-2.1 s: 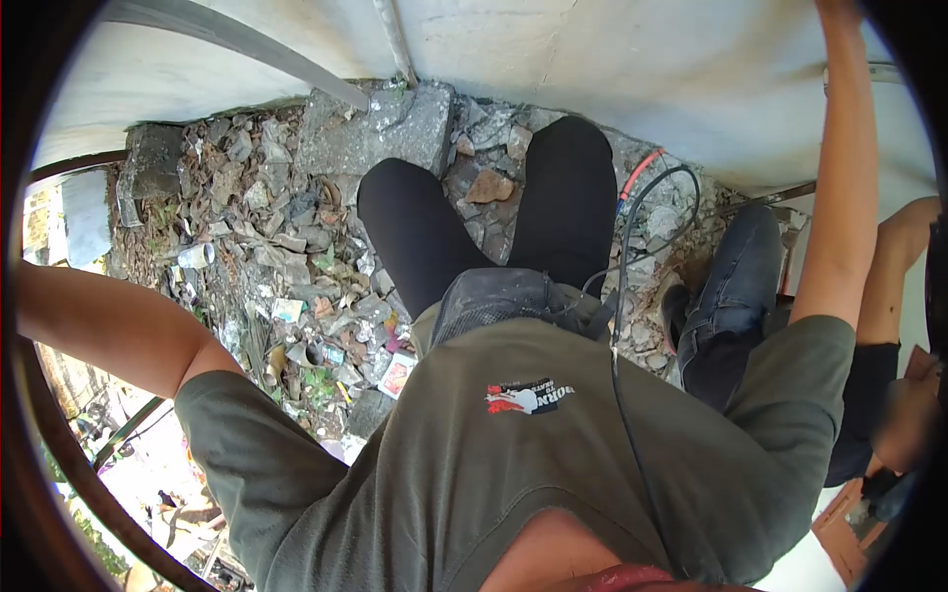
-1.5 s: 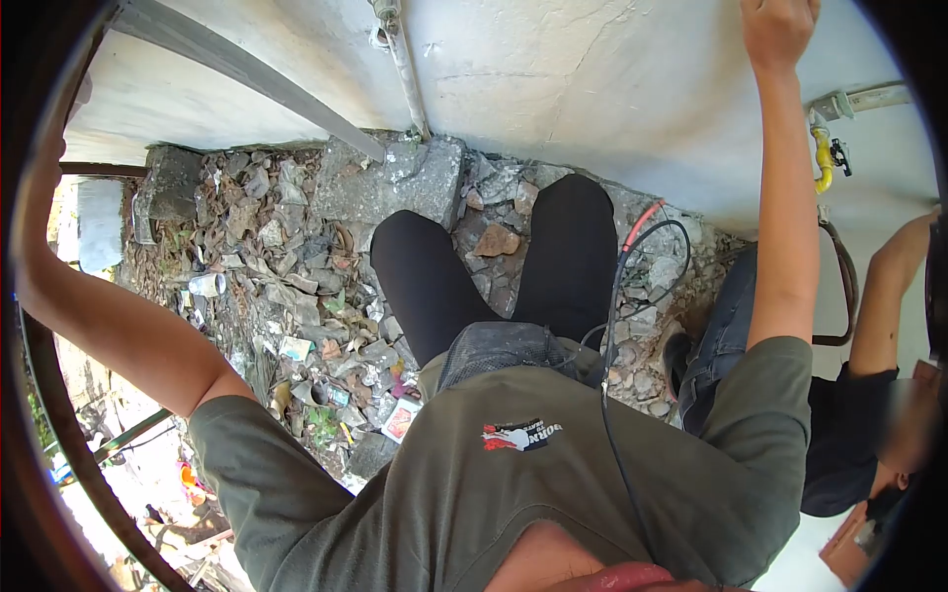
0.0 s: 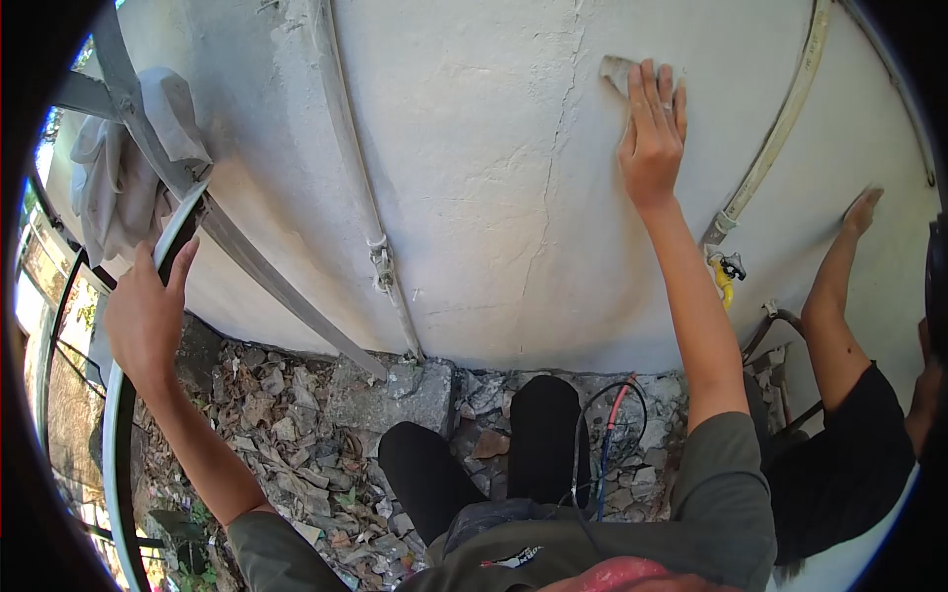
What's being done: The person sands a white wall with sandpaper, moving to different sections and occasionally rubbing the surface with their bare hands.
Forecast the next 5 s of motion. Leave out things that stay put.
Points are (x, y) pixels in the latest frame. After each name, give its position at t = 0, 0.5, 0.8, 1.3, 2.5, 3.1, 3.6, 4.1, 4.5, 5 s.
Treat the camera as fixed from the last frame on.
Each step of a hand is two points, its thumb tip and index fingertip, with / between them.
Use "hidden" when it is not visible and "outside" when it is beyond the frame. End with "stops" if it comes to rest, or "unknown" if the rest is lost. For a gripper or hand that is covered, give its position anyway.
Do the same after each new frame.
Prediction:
grey piece of sandpaper: (624, 74) (644, 61) (614, 105) (623, 78) (622, 88) (636, 82) (608, 88) (577, 146) (618, 140) (666, 135)
right hand: (639, 107)/(632, 69) (654, 97)/(650, 55) (639, 130)/(624, 94) (645, 110)/(633, 70) (651, 116)/(633, 78) (662, 110)/(648, 69) (642, 114)/(627, 78) (604, 165)/(586, 135) (707, 90)/(704, 56) (684, 164)/(670, 135)

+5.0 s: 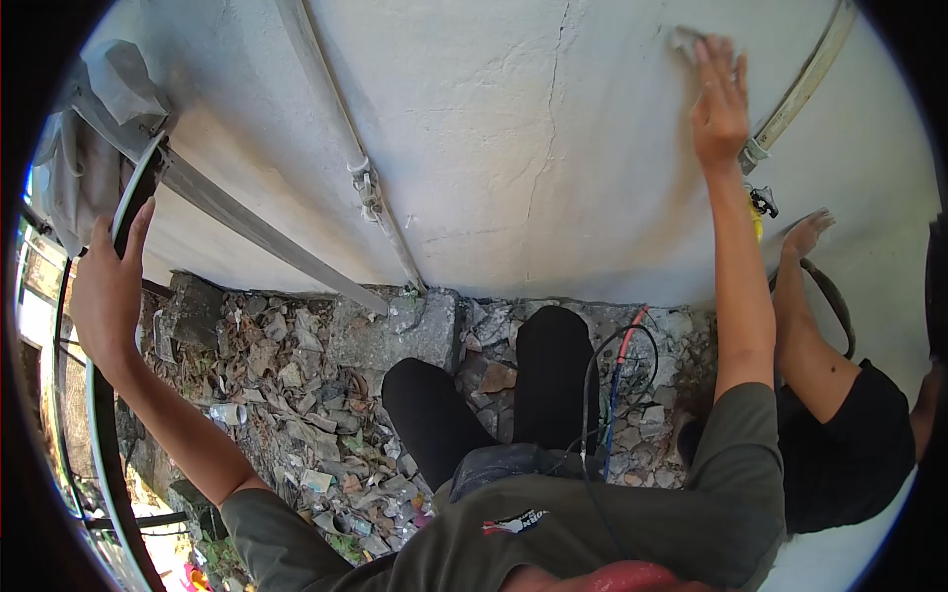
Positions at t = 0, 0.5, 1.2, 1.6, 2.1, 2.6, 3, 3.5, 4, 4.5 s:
grey piece of sandpaper: (692, 43) (688, 42) (696, 43) (689, 56) (700, 63) (708, 34) (713, 9) outside outside outside
left hand: (147, 207)/(114, 229) (139, 211)/(109, 217) (127, 221)/(115, 205) (133, 213)/(108, 216) (143, 209)/(111, 225) (142, 210)/(108, 227) (141, 213)/(111, 235) (139, 215)/(112, 246) (238, 44)/(181, 6) outside
right hand: (713, 79)/(698, 42) (710, 75)/(697, 40) (709, 69)/(703, 41) (705, 89)/(699, 70) (690, 79)/(700, 69) (772, 10)/(777, 6) outside outside outside outside

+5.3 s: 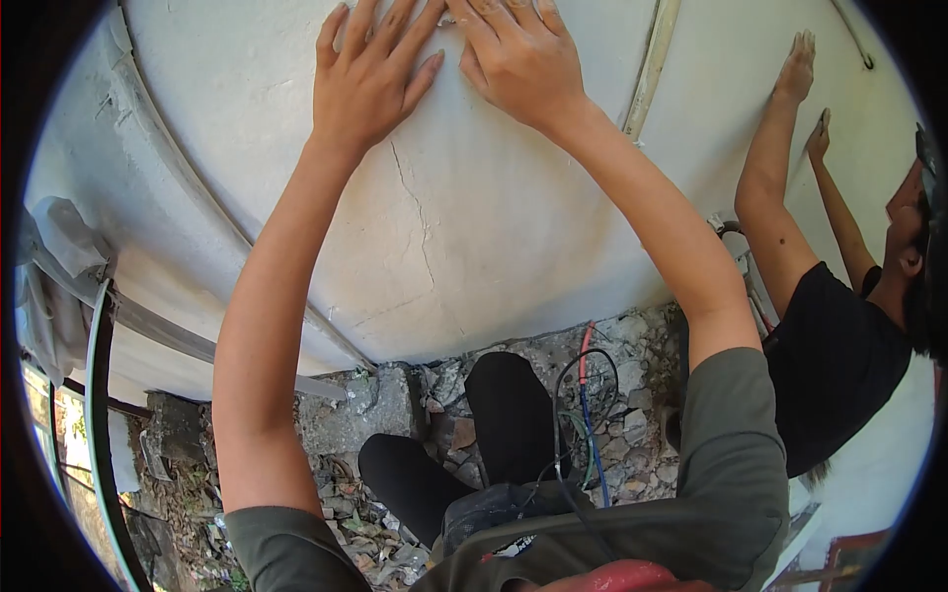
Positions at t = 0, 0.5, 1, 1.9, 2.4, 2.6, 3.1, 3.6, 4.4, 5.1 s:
grey piece of sandpaper: (450, 18) (452, 17) (454, 16) (466, 7) (463, 4) (459, 6) outside outside outside outside
right hand: (470, 37)/outside outside (459, 52)/outside (455, 50)/outside (466, 41)/outside (464, 22)/outside outside outside (503, 2)/outside outside

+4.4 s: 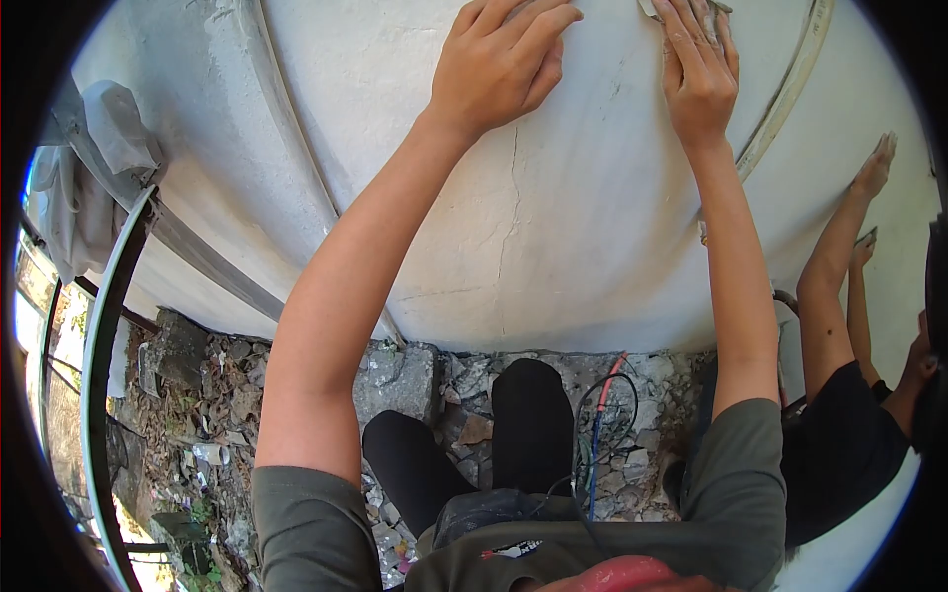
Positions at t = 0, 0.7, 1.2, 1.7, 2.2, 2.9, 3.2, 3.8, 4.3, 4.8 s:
grey piece of sandpaper: (674, 9) (701, 11) (700, 5) (685, 9) outside outside (692, 6) outside outside outside
left hand: (550, 44)/(568, 8) (544, 48)/(561, 7) (543, 32)/outside (530, 45)/outside (528, 46)/outside (517, 46)/outside (519, 48)/outside (513, 48)/outside (513, 50)/(521, 1) (501, 44)/(519, 5)
right hand: (672, 30)/outside outside outside outside outside outside outside outside outside (681, 8)/outside

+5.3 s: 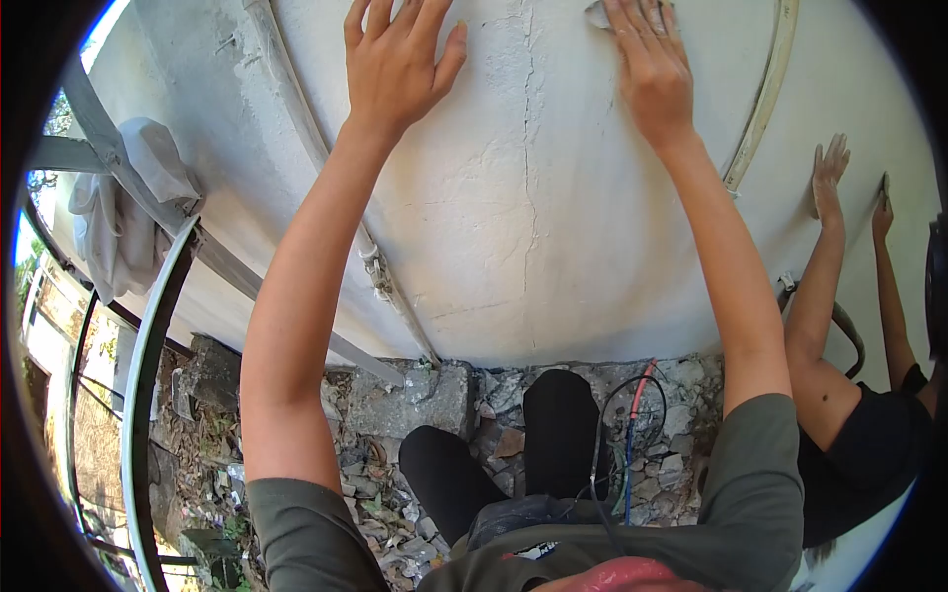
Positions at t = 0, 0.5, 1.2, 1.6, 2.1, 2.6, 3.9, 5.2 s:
grey piece of sandpaper: (612, 15) (616, 12) (675, 19) (621, 31) (604, 37) (591, 161) (638, 202) outside
left hand: (449, 32)/outside (468, 34)/outside unknown
right hand: (622, 33)/outside (626, 30)/outside (665, 16)/outside (628, 50)/(616, 12) (619, 57)/(598, 22) (597, 169)/(577, 144) (634, 216)/(632, 186) outside

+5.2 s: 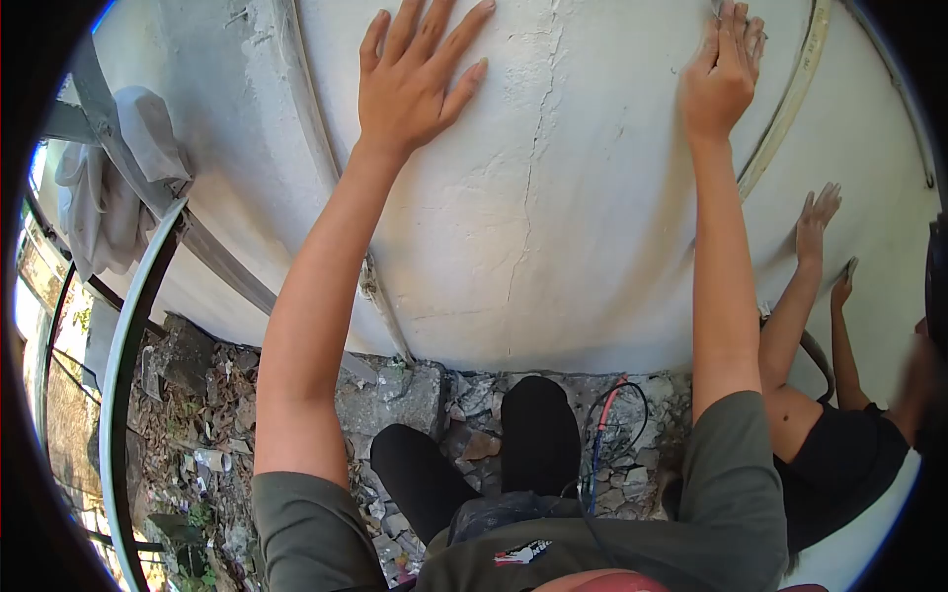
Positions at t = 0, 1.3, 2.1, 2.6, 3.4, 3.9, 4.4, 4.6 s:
grey piece of sandpaper: (726, 21) outside (493, 36) (640, 89) (673, 94) (690, 44) hidden hidden
left hand: (477, 63)/(474, 4) (474, 207)/(454, 160) (461, 213)/(455, 181) (454, 214)/(447, 181) (489, 11)/outside stops
right hand: (699, 30)/outside (411, 7)/outside (514, 62)/(475, 28) (635, 107)/(632, 74) (664, 112)/(668, 78) (674, 50)/(689, 20) (668, 41)/(680, 5) (665, 29)/(680, 0)

